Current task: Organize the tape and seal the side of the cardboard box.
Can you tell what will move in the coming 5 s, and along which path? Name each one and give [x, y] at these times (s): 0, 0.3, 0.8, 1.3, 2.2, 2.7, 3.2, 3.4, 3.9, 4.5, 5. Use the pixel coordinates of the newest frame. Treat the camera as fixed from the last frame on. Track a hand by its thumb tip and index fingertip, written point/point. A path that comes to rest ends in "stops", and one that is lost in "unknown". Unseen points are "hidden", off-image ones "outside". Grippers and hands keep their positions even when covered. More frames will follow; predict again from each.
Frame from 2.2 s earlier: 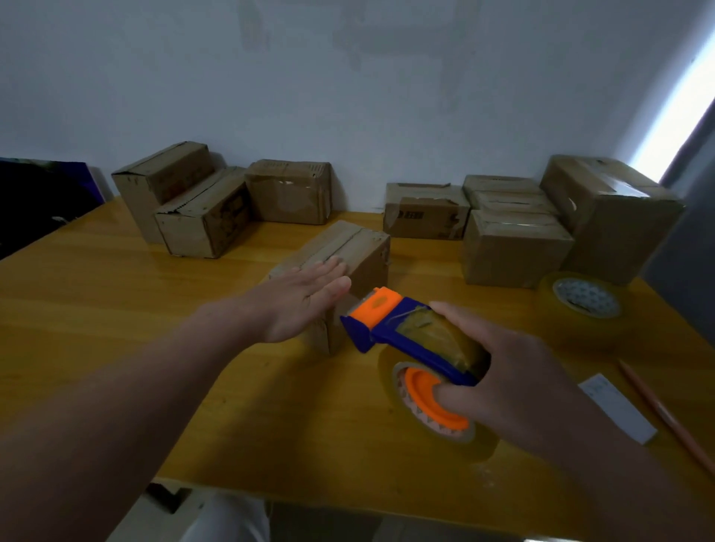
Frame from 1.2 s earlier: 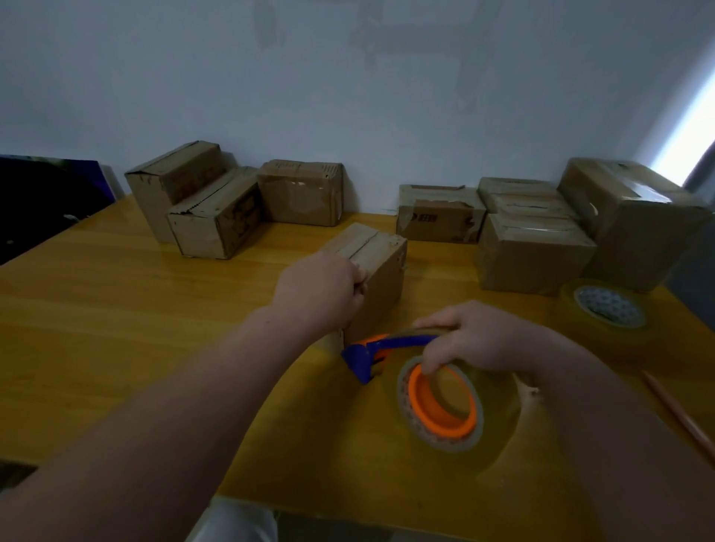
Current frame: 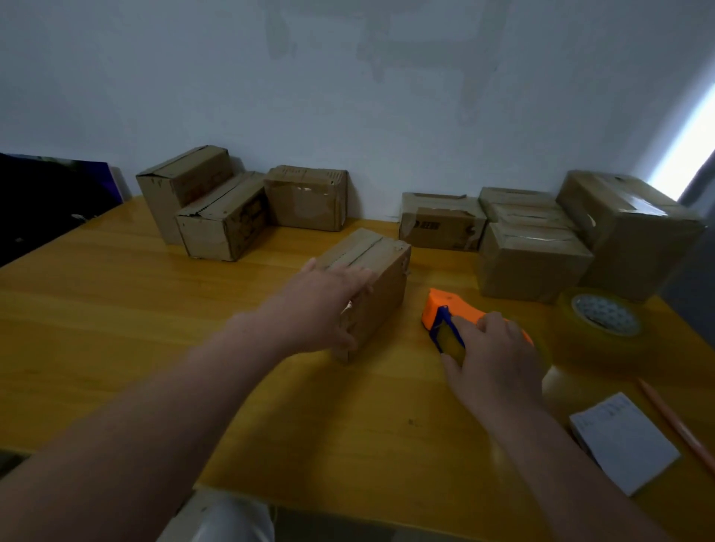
blue and orange tape dispenser: [463, 326] [479, 332] stops
small plain cardboard box: [368, 287] [359, 293] [352, 288] [348, 290] [347, 290] [347, 284] [330, 299] [325, 299] [329, 301] [345, 312] [347, 317]
left hand: [357, 335]/[375, 257] [332, 297]/[353, 263] [332, 297]/[349, 281] [338, 255]/[343, 293] [334, 298]/[340, 292] [345, 289]/[353, 277] [324, 314]/[293, 260] [324, 308]/[267, 248] [332, 319]/[303, 257] [304, 311]/[317, 284] [319, 304]/[334, 294]
right hand: [439, 343]/[453, 298] [398, 336]/[407, 293] [364, 314]/[358, 276] [365, 350]/[341, 327] [378, 346]/[345, 308] [351, 323]/[347, 287] [348, 273]/[350, 282] [346, 259]/[350, 269] [353, 255]/[359, 269] [368, 308]/[359, 302] [387, 375]/[355, 328]

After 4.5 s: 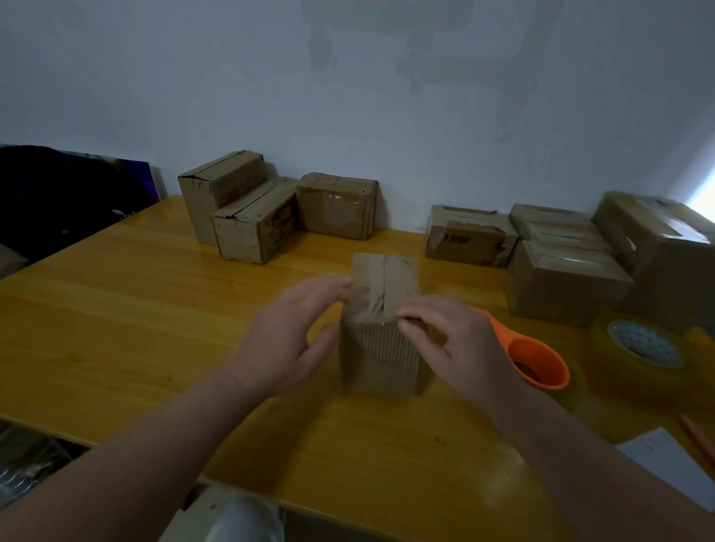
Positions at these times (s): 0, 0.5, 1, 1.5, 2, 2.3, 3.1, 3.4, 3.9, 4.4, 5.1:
blue and orange tape dispenser: [526, 355] [526, 355] [526, 355] [526, 355] [526, 355] [505, 338] [512, 319] [517, 320] [526, 327] [540, 331] [521, 330]
small plain cardboard box: [381, 324] [378, 328] [375, 309] [380, 315] [382, 330] [394, 331] [381, 338] [382, 340] [392, 340] [403, 313] [406, 317]
left hand: [342, 320]/[354, 294] [353, 313]/[368, 305] [351, 313]/[366, 308] [352, 313]/[366, 308] [355, 312]/[367, 309] [401, 293]/[370, 303] [391, 336]/[382, 272] [339, 335]/[392, 279] [422, 314]/[422, 297] [372, 332]/[430, 294] [425, 281]/[427, 299]
right hand: [405, 322]/[394, 314] [416, 390]/[389, 340] [375, 385]/[345, 327] [381, 393]/[342, 336] [428, 405]/[391, 354] [466, 367]/[475, 371] [507, 311]/[508, 287] [501, 298]/[511, 281] [508, 321]/[539, 295] [532, 354]/[564, 301] [506, 365]/[523, 286]

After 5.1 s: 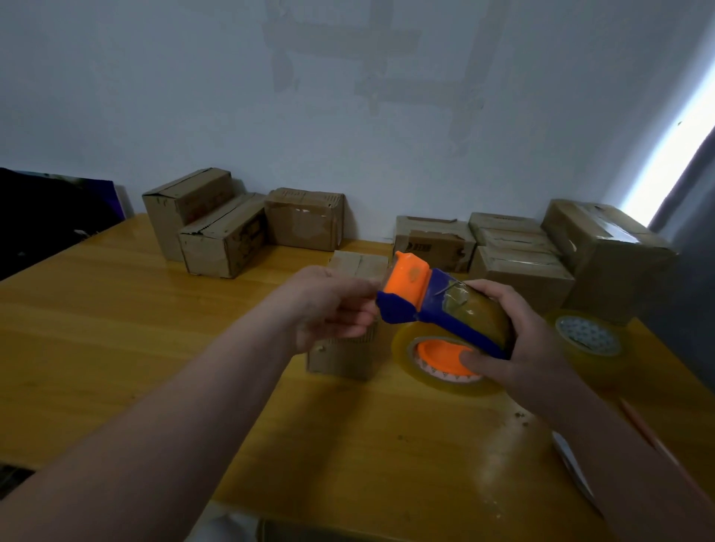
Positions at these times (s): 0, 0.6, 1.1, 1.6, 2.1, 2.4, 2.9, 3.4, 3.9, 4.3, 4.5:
blue and orange tape dispenser: [447, 322] [471, 324] [470, 333] [449, 353] [448, 353] [447, 354] [447, 354] [436, 359] [422, 366] [441, 378] [416, 374]
small plain cardboard box: [345, 335] [345, 335] [345, 335] [345, 335] [344, 314] [345, 314] [355, 307] [349, 292] [349, 292] [355, 298] [355, 300]
left hand: [377, 286]/[379, 302] [279, 278]/[280, 282] [292, 298]/[285, 309] [301, 315]/[305, 331] [294, 281]/[323, 281] [282, 296]/[302, 306] [378, 318]/[339, 283] [392, 312]/[385, 288] [353, 302]/[364, 289] [358, 301]/[367, 287] [358, 298]/[363, 293]
right hand: [454, 359]/[461, 285] [470, 347]/[457, 272] [480, 353]/[454, 292] [456, 371]/[432, 307] [452, 372]/[433, 307] [454, 371]/[435, 309] [453, 372]/[434, 308] [433, 380]/[426, 315] [419, 390]/[421, 311] [436, 399]/[430, 320] [409, 385]/[399, 319]

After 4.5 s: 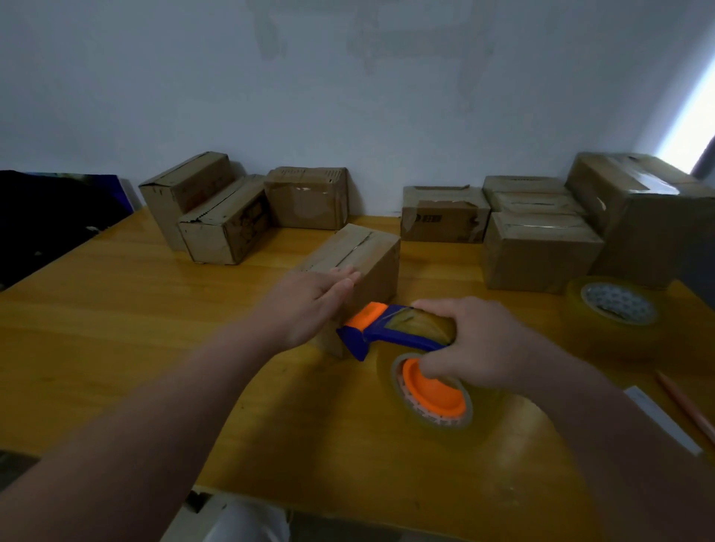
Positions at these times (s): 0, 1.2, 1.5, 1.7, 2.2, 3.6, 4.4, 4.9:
blue and orange tape dispenser: [416, 358] [458, 317] [438, 307] [490, 321] stops
small plain cardboard box: [355, 279] [352, 281] [348, 287] [339, 292] [317, 360] [318, 364] [316, 348] [319, 351]
left hand: [355, 278]/[363, 272] [352, 325]/[368, 255] [317, 285]/[333, 275] [313, 239]/[329, 237] [354, 245]/[354, 211] [326, 301]/[332, 308] [314, 280]/[273, 208] [317, 278]/[331, 241]
right hand: [412, 369]/[401, 298] [438, 339]/[445, 284] [414, 321]/[421, 276] [383, 293]/[389, 240] [369, 306]/[366, 273] [344, 263]/[355, 283] [332, 232]/[332, 250] [344, 230]/[341, 245]

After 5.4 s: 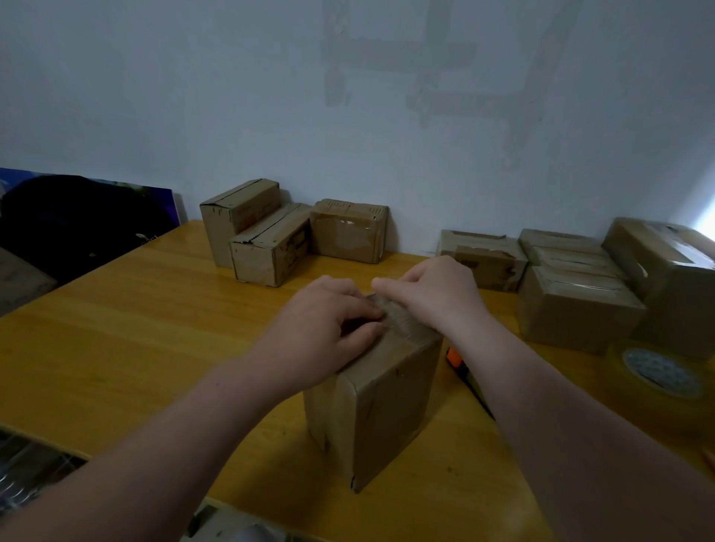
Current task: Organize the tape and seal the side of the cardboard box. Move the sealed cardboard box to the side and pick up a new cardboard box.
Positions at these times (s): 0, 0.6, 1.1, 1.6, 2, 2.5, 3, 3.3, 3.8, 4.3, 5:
small plain cardboard box: [372, 390] [377, 386] [371, 388] [372, 392] [376, 387] [371, 385] [379, 356] [370, 365] [368, 359] [425, 262] [471, 282]
left hand: [386, 321]/[391, 306] [370, 323]/[385, 311] [365, 316]/[381, 315] [370, 317]/[384, 324] [381, 314]/[381, 324] [415, 362]/[382, 302] [327, 379]/[334, 293] [311, 388]/[330, 311] [308, 370]/[328, 328] [340, 302]/[339, 271] [377, 290]/[380, 272]
right hand: [374, 275]/[393, 299] [446, 252]/[425, 281] [389, 396]/[380, 281] [404, 411]/[374, 289] [423, 408]/[402, 309] [450, 363]/[448, 337] [451, 350]/[456, 308] [424, 377]/[420, 325] [362, 370]/[364, 287] [429, 276]/[423, 219] [486, 272]/[463, 233]

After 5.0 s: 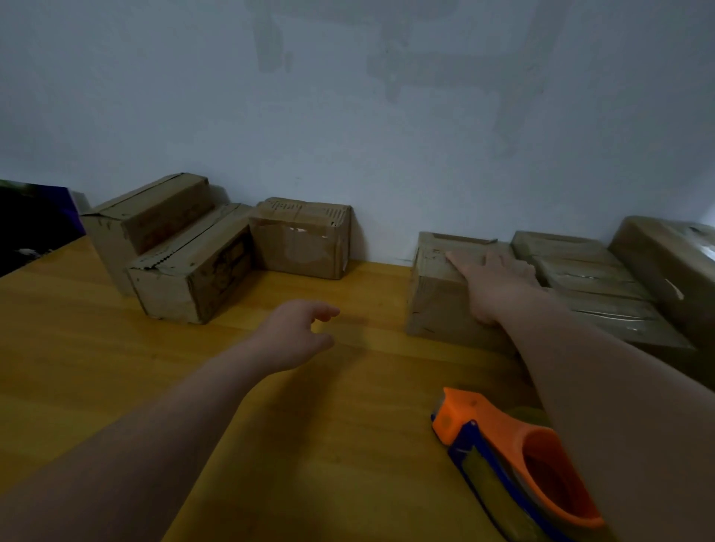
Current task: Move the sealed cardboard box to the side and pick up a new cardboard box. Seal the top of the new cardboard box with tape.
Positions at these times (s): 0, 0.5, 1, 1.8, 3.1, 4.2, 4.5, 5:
blue and orange tape dispenser: [518, 464] [518, 464] [518, 464] [518, 464] [574, 427] [473, 445] [480, 446] [469, 468]
small plain cardboard box: [456, 301] [485, 285] [485, 285] [485, 285] [485, 285] hidden hidden hidden
cardboard box with torn patch and old tape: [302, 238] [302, 238] [291, 238] [285, 361] outside outside outside outside
left hand: [334, 333]/[340, 303] [262, 272]/[267, 256] [221, 266]/[223, 262] [309, 366]/[313, 268] outside/[416, 403] outside/[345, 401] [260, 374]/[291, 385] [309, 414]/[314, 429]
right hand: [478, 297]/[447, 244] [346, 273]/[348, 226] [309, 248]/[320, 214] [295, 373]/[317, 305] [630, 399]/[631, 331] [499, 473]/[431, 336] [513, 469]/[446, 352] [494, 504]/[422, 366]

